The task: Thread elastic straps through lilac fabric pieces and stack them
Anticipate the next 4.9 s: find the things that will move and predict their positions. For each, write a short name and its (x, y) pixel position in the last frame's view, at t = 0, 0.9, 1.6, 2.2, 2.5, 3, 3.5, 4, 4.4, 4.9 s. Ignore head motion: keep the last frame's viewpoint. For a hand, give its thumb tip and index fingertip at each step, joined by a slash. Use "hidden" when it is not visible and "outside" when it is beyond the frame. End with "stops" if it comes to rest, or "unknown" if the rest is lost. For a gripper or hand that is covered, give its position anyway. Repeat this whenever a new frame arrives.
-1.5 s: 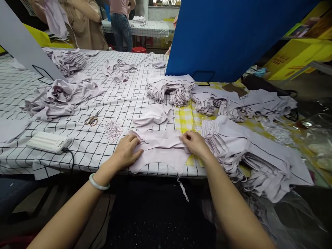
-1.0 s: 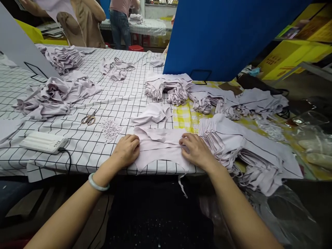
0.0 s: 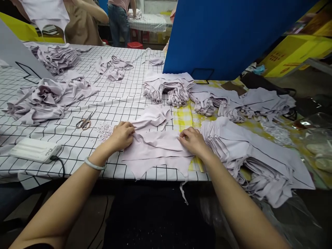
left hand: (130, 137)/(134, 136) (151, 158)/(154, 142) (180, 181)/(186, 177) (182, 185)/(188, 181) (199, 197)/(197, 198) (198, 193)/(193, 201) (196, 193)/(201, 192) (200, 174)/(201, 171) (207, 189)/(203, 197) (201, 197)/(201, 203)
right hand: (180, 137)/(182, 138) (198, 145)/(198, 138) (193, 195)/(189, 198) (211, 235)/(203, 218) (206, 233)/(199, 233) (216, 237)/(207, 241) (211, 201)/(205, 191) (200, 187)/(195, 193) (197, 192)/(189, 186) (210, 172)/(201, 173)

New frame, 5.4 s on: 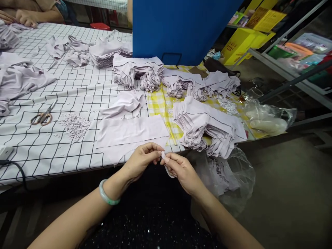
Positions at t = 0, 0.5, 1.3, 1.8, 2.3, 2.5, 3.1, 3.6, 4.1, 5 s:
lilac fabric top with straps: (133, 134) (133, 134) (131, 132) (129, 130) (128, 129) (128, 129) (130, 132) (136, 139) (130, 140) (116, 138)
left hand: (164, 152)/(163, 151) (159, 158)/(160, 160) (143, 137)/(146, 139) (144, 133)/(145, 136) (145, 134)/(145, 137) (146, 134)/(146, 136) (153, 134)/(159, 129) (133, 120)/(139, 120) (106, 168)/(115, 161) (111, 168)/(117, 168)
right hand: (164, 156)/(161, 165) (162, 157)/(160, 163) (151, 139)/(150, 143) (149, 133)/(148, 138) (150, 133)/(149, 136) (149, 134)/(148, 137) (159, 151)/(163, 145) (158, 171)/(156, 166) (110, 191)/(111, 198) (94, 113)/(98, 115)

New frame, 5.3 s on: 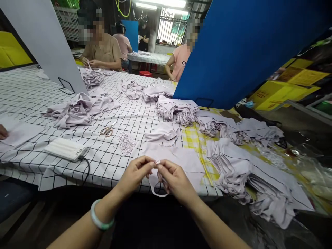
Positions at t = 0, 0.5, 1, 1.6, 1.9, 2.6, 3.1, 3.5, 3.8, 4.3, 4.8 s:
lilac fabric top with straps: (172, 160) (171, 163) (171, 162) (173, 159) (173, 159) (172, 161) (168, 162) (290, 187) (307, 181) (262, 164) (258, 165)
left hand: (154, 165)/(155, 167) (159, 176)/(160, 179) (156, 169)/(161, 168) (157, 161)/(159, 164) (157, 161)/(158, 165) (154, 162)/(159, 160) (150, 150)/(145, 147) (219, 148)/(208, 145) (262, 143)/(246, 139) (234, 136)/(236, 133) (244, 152)/(243, 145)
right hand: (157, 166)/(155, 172) (160, 179)/(161, 188) (169, 173)/(166, 177) (163, 163)/(161, 165) (162, 163)/(160, 165) (174, 170)/(171, 177) (194, 154)/(196, 154) outside outside (311, 175)/(311, 174) (280, 172)/(273, 164)

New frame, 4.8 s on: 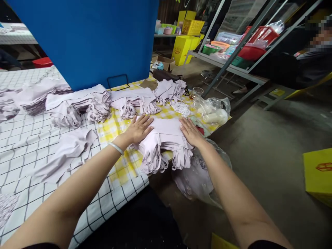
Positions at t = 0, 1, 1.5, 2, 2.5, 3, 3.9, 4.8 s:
lilac fabric top with straps: (67, 152) (63, 194) (82, 200) outside (76, 192) (67, 201) (70, 200) (61, 199)
left hand: (154, 127)/(154, 118) (3, 198)/(12, 191) (73, 188)/(68, 173) unknown
right hand: (182, 127)/(179, 121) (121, 164)/(119, 163) (83, 178)/(81, 180) unknown

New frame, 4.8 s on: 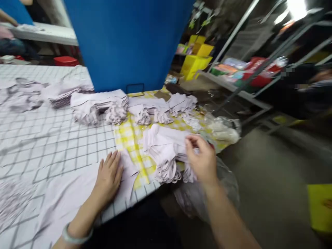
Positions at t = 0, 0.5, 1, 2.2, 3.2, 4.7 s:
lilac fabric top with straps: (83, 194) (83, 194) (65, 229) (59, 237) outside (69, 237)
left hand: (120, 168)/(120, 155) (91, 190)/(86, 172) (112, 203)/(122, 196) (123, 215)/(130, 206) (128, 214)/(133, 203) (129, 231)/(132, 226)
right hand: (186, 144)/(183, 141) (129, 164)/(127, 154) (129, 221)/(132, 218) (146, 241)/(143, 235) (144, 222)/(138, 211) outside

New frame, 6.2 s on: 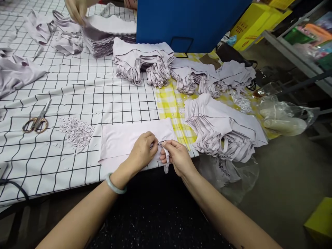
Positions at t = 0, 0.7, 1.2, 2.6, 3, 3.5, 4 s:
lilac fabric top with straps: (135, 140) (134, 142) (137, 142) (138, 147) (138, 147) (132, 163) (121, 167)
left hand: (155, 143)/(157, 146) (155, 143)/(156, 147) (168, 140)/(170, 126) (169, 144)/(166, 127) (142, 192)/(140, 200) (120, 215)/(129, 217) (116, 193)/(123, 195)
right hand: (162, 143)/(163, 146) (158, 146)/(161, 150) (170, 182)/(168, 181) (175, 125)/(175, 111) (166, 126)/(167, 111) (122, 199)/(112, 192) (112, 186)/(107, 186)

